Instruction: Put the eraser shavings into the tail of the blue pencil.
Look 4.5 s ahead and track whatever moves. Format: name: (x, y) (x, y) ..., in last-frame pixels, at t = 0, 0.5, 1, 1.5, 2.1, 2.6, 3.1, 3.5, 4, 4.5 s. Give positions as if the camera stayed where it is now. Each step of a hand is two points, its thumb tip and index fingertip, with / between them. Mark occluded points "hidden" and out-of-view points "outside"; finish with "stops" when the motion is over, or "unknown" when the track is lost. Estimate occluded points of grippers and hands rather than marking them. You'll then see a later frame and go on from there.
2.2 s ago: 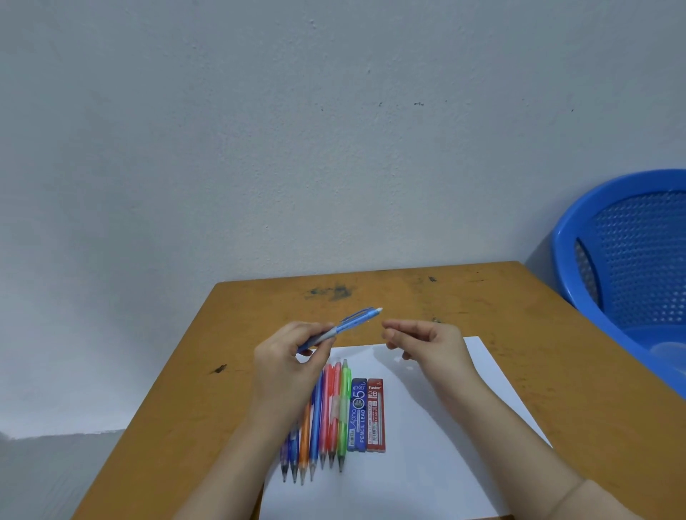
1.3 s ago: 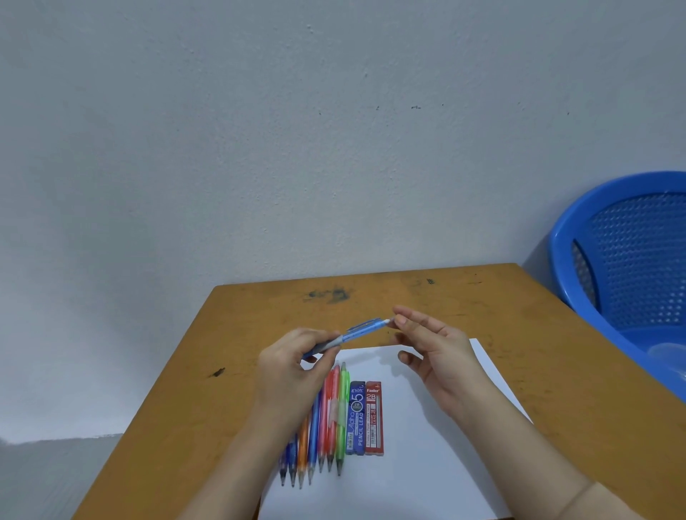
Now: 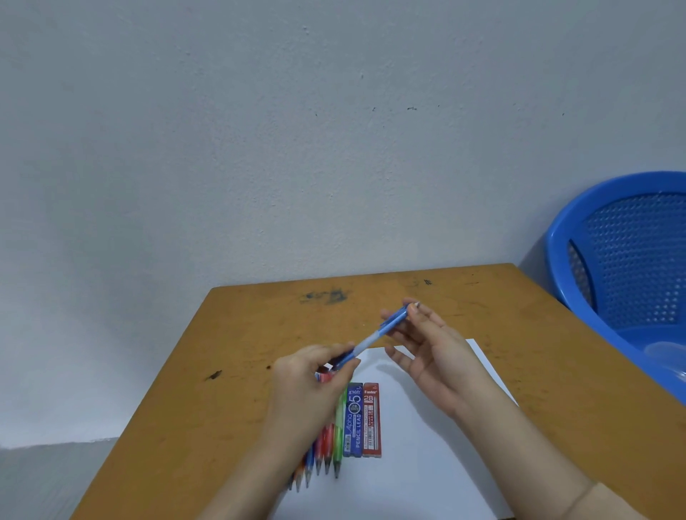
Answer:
light blue mechanical pencil: (371, 339) (408, 344) (410, 343) (410, 343) (410, 344) (403, 339) (405, 333) (441, 346) (441, 361) (432, 342)
left hand: (355, 361)/(355, 340) (356, 345)/(373, 372) (335, 336)/(376, 374) (334, 334)/(376, 372) (334, 334)/(377, 374) (370, 367)/(375, 361) (382, 378)/(380, 365) (303, 342)/(295, 325) (282, 348)/(265, 332) (282, 350)/(264, 332)
right hand: (403, 308)/(397, 302) (454, 299)/(440, 310) (452, 306)/(451, 323) (452, 309)/(452, 322) (454, 309)/(449, 324) (436, 292)/(417, 294) (409, 308)/(424, 278) (434, 306)/(442, 280) (425, 327)/(422, 309) (427, 335)/(423, 324)

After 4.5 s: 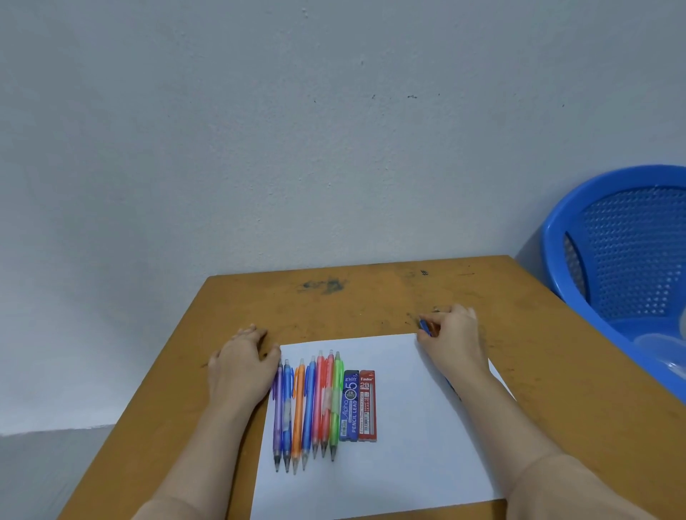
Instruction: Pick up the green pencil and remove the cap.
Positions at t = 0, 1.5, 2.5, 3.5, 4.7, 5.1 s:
light blue mechanical pencil: (428, 331) (413, 339) stops
green mechanical pencil: (337, 405) (337, 405) (351, 364) (348, 334) (342, 324) (336, 321)
small clear pencil cap: hidden (338, 353) (367, 306) (381, 301) (384, 306) (394, 300)
left hand: (279, 339)/(261, 320) (279, 338)/(261, 319) (316, 316)/(304, 297) (346, 343)/(350, 327) (333, 334)/(336, 316) (326, 331)/(331, 315)
right hand: (423, 324)/(419, 313) (326, 390)/(330, 339) (352, 336)/(356, 302) (367, 319)/(372, 288) (383, 306)/(377, 301) (396, 299)/(391, 300)

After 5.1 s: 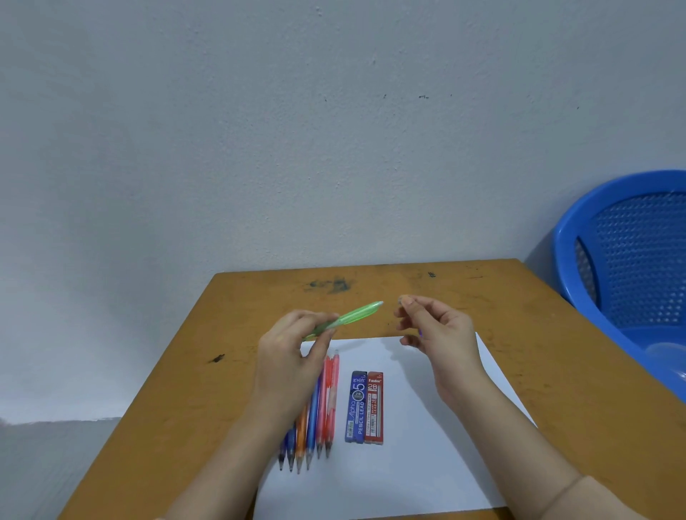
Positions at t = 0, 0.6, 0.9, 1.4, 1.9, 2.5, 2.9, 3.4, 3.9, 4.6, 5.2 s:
green mechanical pencil: (342, 321) (336, 318) (336, 318) (336, 319) (346, 324) (346, 326) (338, 321) (337, 320) (338, 320) (359, 326) (415, 327)
small clear pencil cap: (402, 301) (372, 355) stops
tiny white pencil eraser: (381, 303) (375, 299) (375, 300) (374, 302) (386, 308) (393, 309) (388, 323) (377, 357) (376, 358) stops
left hand: (332, 331)/(337, 315) (330, 330)/(331, 313) (331, 330)/(331, 312) (331, 332)/(332, 314) (336, 333)/(341, 318) (338, 335)/(342, 319) (331, 333)/(333, 317) (333, 331)/(334, 316) (333, 331)/(333, 316) (353, 335)/(355, 320) (326, 326)/(320, 309)
right hand: (404, 300)/(399, 301) (372, 347)/(372, 347) (369, 349)/(369, 349) (377, 341)/(373, 332) (388, 308)/(387, 302) (398, 308)/(393, 308) (393, 317)/(388, 325) (381, 344)/(376, 355) (381, 342)/(376, 352) (374, 315)/(390, 296) (427, 294)/(432, 271)

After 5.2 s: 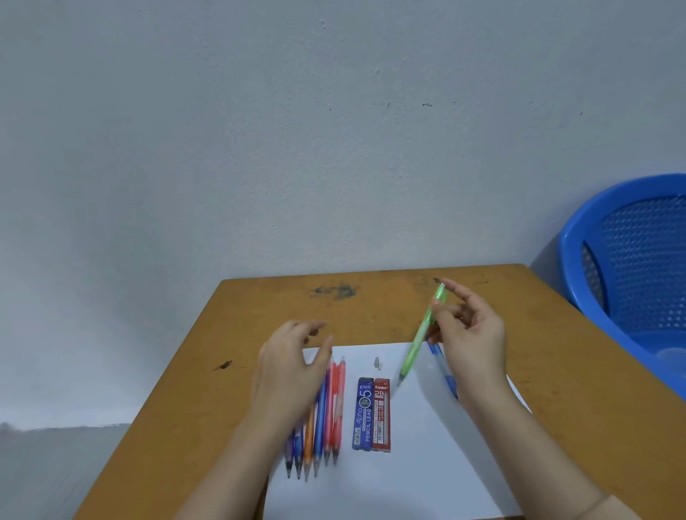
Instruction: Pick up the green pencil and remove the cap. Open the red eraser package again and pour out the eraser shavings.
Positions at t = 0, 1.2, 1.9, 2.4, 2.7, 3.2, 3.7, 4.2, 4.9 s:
green mechanical pencil: (421, 333) (390, 402) stops
red pencil lead case: (382, 414) (382, 414) (382, 414) (378, 414) (377, 415) (376, 417) (369, 381) (363, 358) (347, 346)
left hand: (332, 333)/(326, 315) (288, 341)/(269, 323) (288, 342)/(270, 324) (288, 342)/(270, 323) (287, 341)/(269, 325) (288, 342)/(269, 325) (319, 325)/(316, 312) (365, 345)/(365, 317) (357, 338)/(362, 327)
right hand: (433, 301)/(438, 278) (384, 355)/(384, 340) (385, 347)/(381, 336) (364, 410)/(361, 367) (367, 447)/(359, 378) (368, 450)/(355, 380) (362, 418)/(355, 347) (351, 393)/(357, 325) (378, 342)/(371, 309)

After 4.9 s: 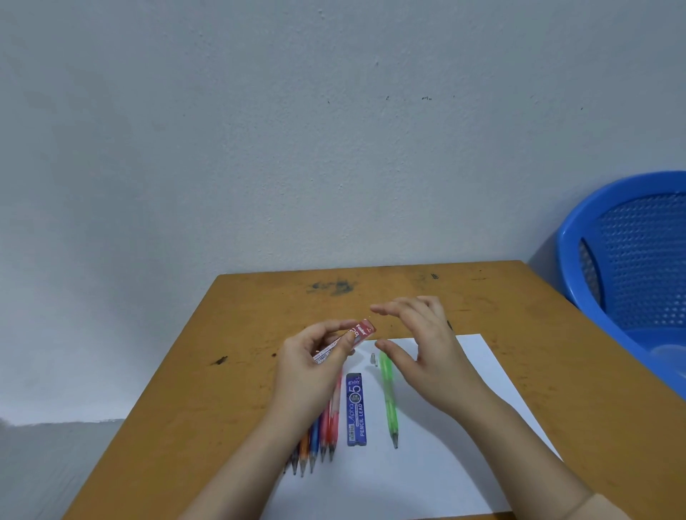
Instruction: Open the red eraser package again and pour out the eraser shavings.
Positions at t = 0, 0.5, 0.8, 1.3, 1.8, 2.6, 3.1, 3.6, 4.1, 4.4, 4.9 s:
red pencil lead case: (344, 341) (350, 345) (349, 346) (349, 347) (349, 346) (374, 322) (388, 312) (373, 324) stops
left hand: (354, 334)/(360, 322) (361, 338)/(369, 326) (360, 337)/(370, 329) (358, 339)/(368, 332) (356, 339)/(367, 331) (367, 346)/(364, 326) (359, 333)/(363, 324) (305, 305)/(344, 311) (306, 306)/(345, 318) stops
right hand: (376, 337)/(369, 304) (374, 337)/(367, 317) (376, 337)/(375, 325) (383, 328)/(378, 326) (380, 335)/(369, 331) (394, 316)/(393, 301) (380, 318)/(388, 295) (393, 326)/(377, 284) (402, 330)/(374, 305) (408, 326)/(371, 304) (412, 326)/(373, 304)

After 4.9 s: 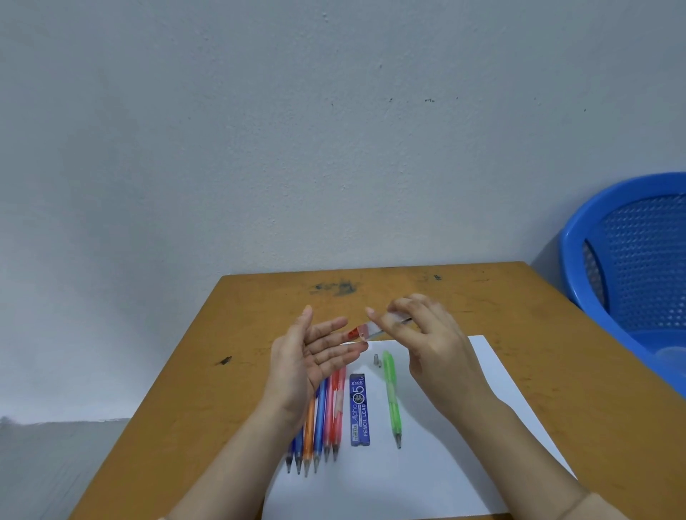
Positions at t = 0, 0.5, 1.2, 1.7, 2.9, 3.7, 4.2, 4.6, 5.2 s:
red pencil lead case: (381, 325) (382, 324) (394, 314) (402, 308) (402, 308) (402, 309) (410, 306) (425, 302) (413, 302)
thin pencil lead: hidden (352, 343) (357, 329) (360, 319) stops
left hand: (312, 307)/(348, 323) (314, 308)/(347, 320) (319, 309)/(342, 315) (340, 329)/(341, 317) (337, 328)/(337, 323) (340, 329)/(341, 321) (332, 326)/(332, 316) stops
right hand: (416, 327)/(376, 305) (412, 328)/(374, 307) (424, 325)/(383, 302) (424, 322)/(395, 293) (428, 323)/(396, 293) (428, 324)/(395, 294) (437, 325)/(401, 291) (430, 314)/(410, 281) (405, 317)/(415, 269)

